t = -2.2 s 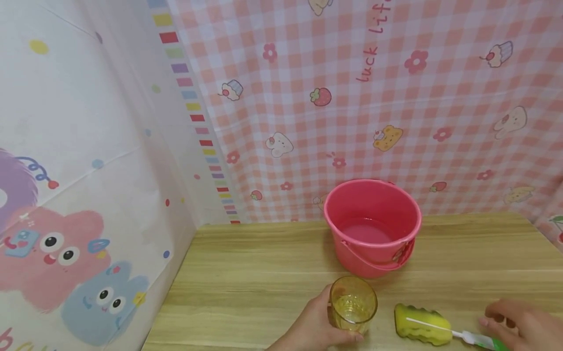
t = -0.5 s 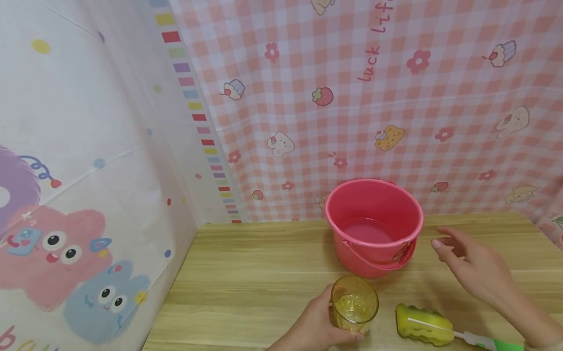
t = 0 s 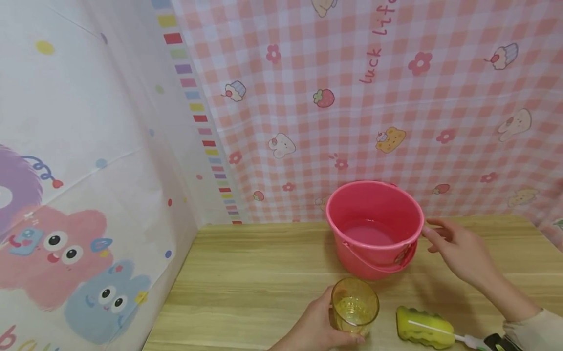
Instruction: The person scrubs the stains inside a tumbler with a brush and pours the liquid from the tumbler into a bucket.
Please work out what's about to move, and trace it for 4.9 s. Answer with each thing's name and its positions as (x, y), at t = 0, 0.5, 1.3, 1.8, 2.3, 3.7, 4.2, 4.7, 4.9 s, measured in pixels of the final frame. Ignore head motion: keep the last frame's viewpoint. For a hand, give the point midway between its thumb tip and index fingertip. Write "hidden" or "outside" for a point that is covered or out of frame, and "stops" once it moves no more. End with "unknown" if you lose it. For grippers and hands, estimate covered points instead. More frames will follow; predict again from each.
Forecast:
yellow transparent tumbler: (355, 307) (354, 306) (354, 307) (354, 306) (351, 307) (342, 298) (331, 285) (322, 273) (320, 266)
left hand: (355, 305) (354, 305) (357, 307) (356, 306) (354, 306) (343, 296) (333, 285) (326, 272) (324, 267)

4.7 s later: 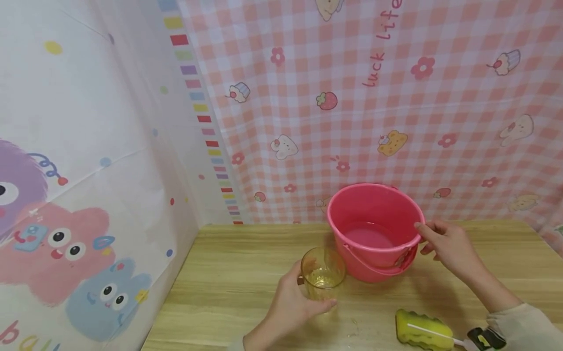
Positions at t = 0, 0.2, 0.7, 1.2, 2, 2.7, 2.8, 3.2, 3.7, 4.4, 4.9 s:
yellow transparent tumbler: (323, 274) (320, 267) (316, 252) (316, 239) (312, 218) (318, 210) (319, 209) (320, 207) (324, 207) stops
left hand: (326, 274) (325, 268) (322, 255) (319, 242) (313, 222) (319, 216) (320, 215) (320, 211) stops

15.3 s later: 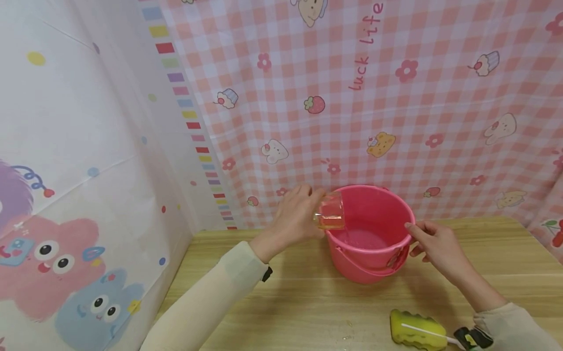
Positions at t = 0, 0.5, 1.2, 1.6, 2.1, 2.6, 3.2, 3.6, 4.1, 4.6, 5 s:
yellow transparent tumbler: (329, 211) (330, 211) (330, 211) (330, 210) (331, 211) (330, 211) (327, 205) (322, 201) (320, 205) (316, 214) (314, 228)
left hand: (325, 211) (325, 212) (325, 212) (325, 212) (325, 211) (325, 211) (322, 207) (318, 203) (316, 207) (315, 217) (315, 229)

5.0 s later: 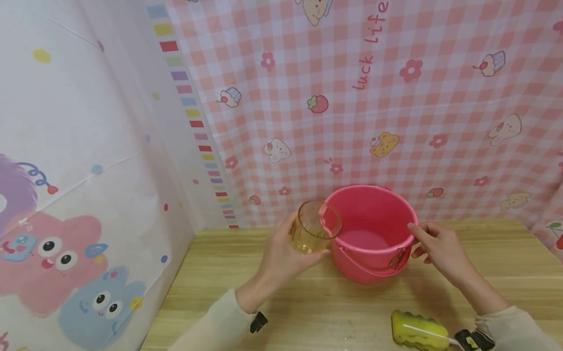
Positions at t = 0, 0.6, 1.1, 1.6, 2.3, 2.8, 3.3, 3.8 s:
yellow transparent tumbler: (316, 227) (326, 251) (340, 270) (352, 286) (363, 307) (362, 312) (364, 317) (364, 317)
left hand: (317, 229) (327, 250) (340, 270) (353, 288) (363, 304) (363, 308) (363, 314) (363, 314)

